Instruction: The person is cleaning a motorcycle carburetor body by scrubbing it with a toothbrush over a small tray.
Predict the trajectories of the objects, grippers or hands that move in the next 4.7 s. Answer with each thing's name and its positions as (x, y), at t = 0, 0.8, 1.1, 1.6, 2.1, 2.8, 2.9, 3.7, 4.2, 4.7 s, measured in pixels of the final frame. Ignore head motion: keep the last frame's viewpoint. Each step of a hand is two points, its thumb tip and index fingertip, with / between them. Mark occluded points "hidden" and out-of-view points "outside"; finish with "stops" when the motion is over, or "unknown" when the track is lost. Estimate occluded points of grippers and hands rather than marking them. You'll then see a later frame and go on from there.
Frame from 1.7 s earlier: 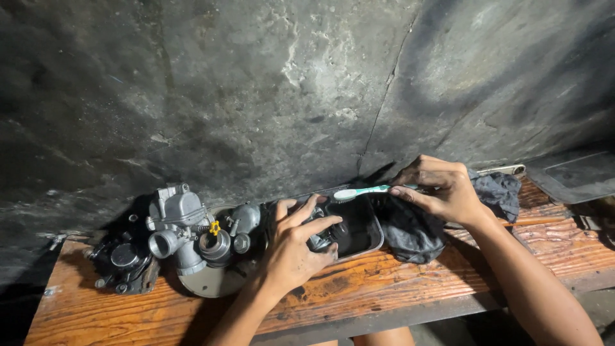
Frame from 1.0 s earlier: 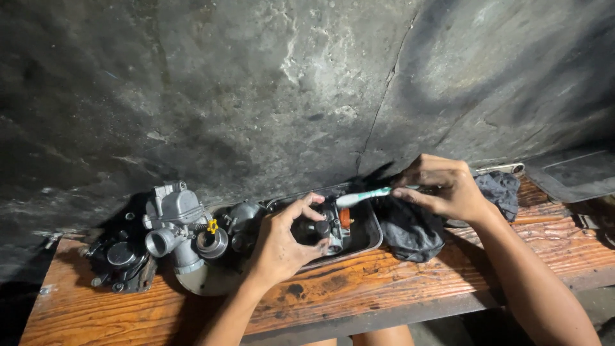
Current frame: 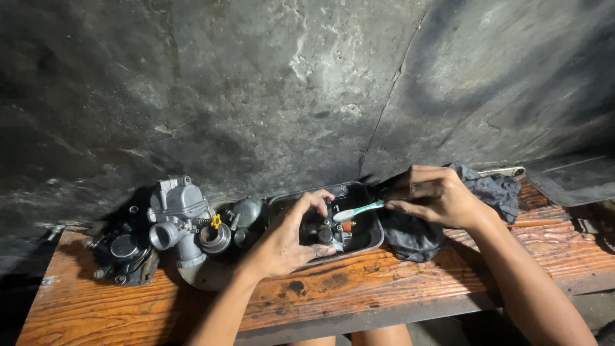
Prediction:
green and white toothbrush: (375, 206) (383, 186) (374, 205) (375, 201) (378, 203) (380, 208) (380, 210) (378, 205) (381, 197) (377, 195)
left hand: (335, 251)/(331, 213) (343, 251)/(321, 205) (339, 246)/(322, 182) (338, 247)/(316, 177) (336, 246)/(315, 176) (337, 248)/(318, 177) (338, 248)/(320, 178) (338, 247)/(326, 180) (340, 255)/(334, 184) (333, 257)/(329, 184)
right hand: (389, 202)/(386, 201) (403, 190)/(407, 188) (392, 208)/(392, 204) (394, 203)/(407, 202) (395, 202)/(396, 200) (400, 205)/(405, 205) (400, 208)/(404, 208) (397, 202)/(403, 202) (397, 202)/(411, 197) (414, 197)/(412, 206)

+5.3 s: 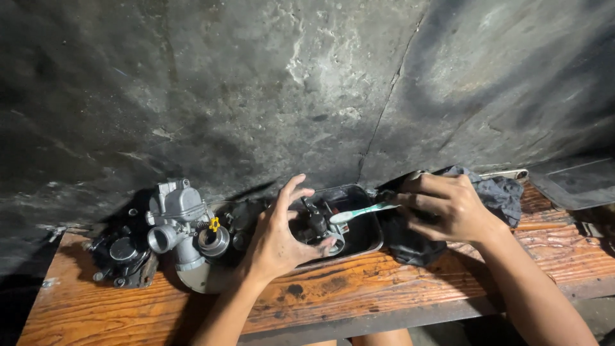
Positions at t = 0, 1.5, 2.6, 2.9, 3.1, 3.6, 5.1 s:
green and white toothbrush: (373, 209) (384, 225) (383, 215) (385, 216) (387, 218) (378, 226) (390, 196)
left hand: (332, 244)/(304, 175) (325, 231)/(322, 199) (327, 225)/(319, 201) (331, 226)/(321, 200) (333, 228)/(325, 203) (340, 231)/(320, 210) (330, 226)/(333, 202)
right hand: (404, 216)/(403, 206) (400, 230)/(412, 215) (405, 218)/(417, 212) (402, 218)/(414, 214) (417, 229)/(408, 204) (409, 238)/(401, 220) (412, 205)/(407, 190)

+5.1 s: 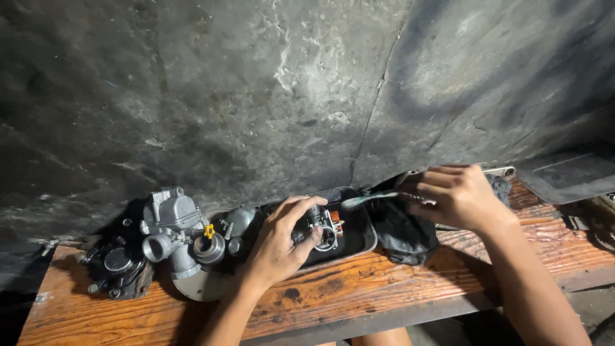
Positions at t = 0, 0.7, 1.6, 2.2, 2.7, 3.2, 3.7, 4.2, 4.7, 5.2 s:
green and white toothbrush: (381, 196) (369, 205) (373, 190) (361, 216) (369, 197) (372, 203) (369, 220) (373, 213) (371, 214) (357, 222)
carburetor body with orange float: (321, 229) (315, 235) (320, 230) (320, 233) (318, 229) (318, 222) (316, 220) (313, 219) stops
left hand: (323, 228)/(326, 204) (330, 262)/(309, 219) (334, 259)/(317, 201) (336, 258)/(321, 206) (331, 259)/(312, 206) (332, 253)/(301, 203) (331, 244)/(297, 202) (326, 233)/(295, 199) (330, 236)/(294, 200) (334, 234)/(291, 198)
right hand: (403, 205)/(397, 191) (383, 206)/(375, 200) (395, 195)/(391, 186) (378, 222)/(380, 216) (385, 200)/(382, 192) (385, 205)/(378, 195) (386, 223)/(381, 214) (396, 212)/(391, 204) (391, 220)/(386, 202) (378, 217)/(385, 204)

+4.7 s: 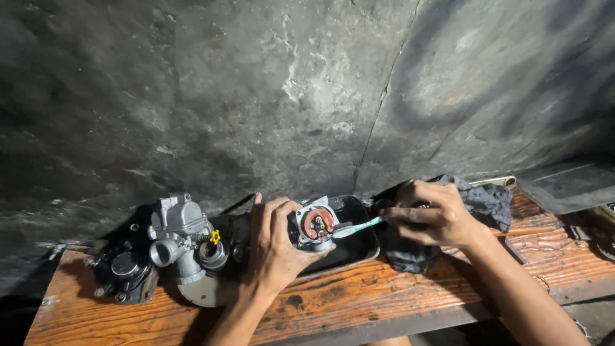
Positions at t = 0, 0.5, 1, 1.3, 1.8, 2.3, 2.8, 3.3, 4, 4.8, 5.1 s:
green and white toothbrush: (374, 222) (360, 230) (367, 208) (356, 213) (348, 239) (369, 228) (384, 189) (369, 210) (369, 207) (374, 199) (373, 198)
carburetor body with orange float: (315, 225) (314, 224) (325, 233) (325, 233) (320, 226) (309, 221) (314, 221) (304, 220) (312, 226) stops
left hand: (333, 244)/(298, 208) (337, 242)/(295, 206) (343, 252)/(312, 211) (342, 253)/(311, 208) (337, 244)/(308, 206) (332, 236)/(286, 205) (339, 242)/(295, 203) (329, 239)/(283, 209) (333, 248)/(295, 215) (331, 246)/(294, 220) (335, 247)/(298, 224)
right hand: (394, 228)/(388, 211) (381, 225)/(388, 212) (389, 213)/(387, 197) (373, 214)/(371, 206) (374, 244)/(375, 243) (384, 222)/(397, 233) (399, 195)/(397, 184) (387, 211)/(401, 217) (396, 209)/(387, 206) (395, 206)/(390, 192) (395, 209)/(397, 199)

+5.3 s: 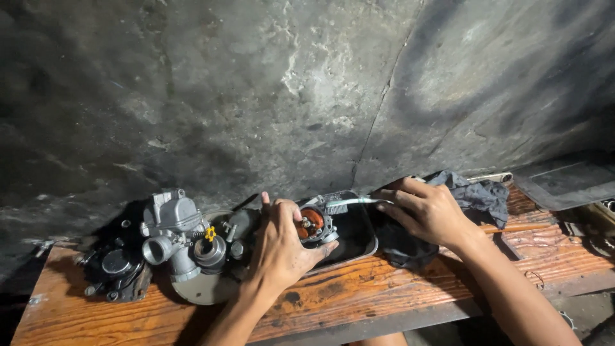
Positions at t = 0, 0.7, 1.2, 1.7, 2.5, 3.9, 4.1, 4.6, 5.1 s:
green and white toothbrush: (368, 201) (367, 213) (370, 212) (361, 229) (366, 226) (368, 209) (373, 204) (371, 210) (369, 214)
left hand: (335, 245)/(298, 220) (334, 244)/(301, 209) (333, 245)/(309, 205) (330, 252)/(306, 206) (332, 258)/(310, 213) (325, 257)/(314, 210) (331, 256)/(314, 207) (327, 255)/(321, 201) (329, 254)/(321, 201)
right hand: (383, 206)/(381, 192) (384, 212)/(389, 210) (378, 217)/(377, 206) (372, 223)/(375, 220) (378, 221)/(378, 213) (382, 207)/(381, 202) (387, 203)/(388, 195) (386, 213)/(386, 203) (382, 216)/(380, 206)

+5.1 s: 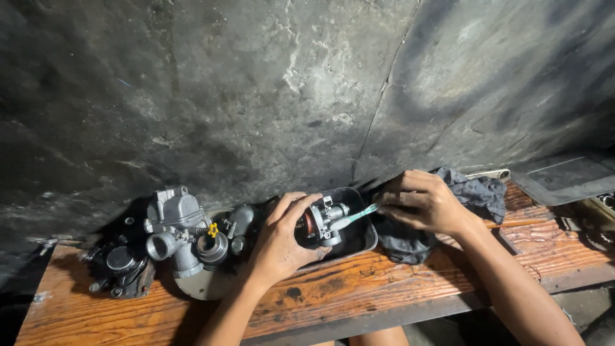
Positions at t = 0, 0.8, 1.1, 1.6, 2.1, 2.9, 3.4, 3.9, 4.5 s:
green and white toothbrush: (368, 210) (366, 213) (365, 217) (365, 215) (369, 198) (347, 216) (367, 212) (372, 199) (370, 207)
right hand: (381, 212)/(379, 203) (387, 208)/(380, 205) (384, 210)/(379, 209) (383, 208)/(379, 207) (387, 197)/(385, 192) (368, 228)/(360, 221) (386, 214)/(385, 206) (384, 201)/(386, 191) (382, 207)/(384, 197)

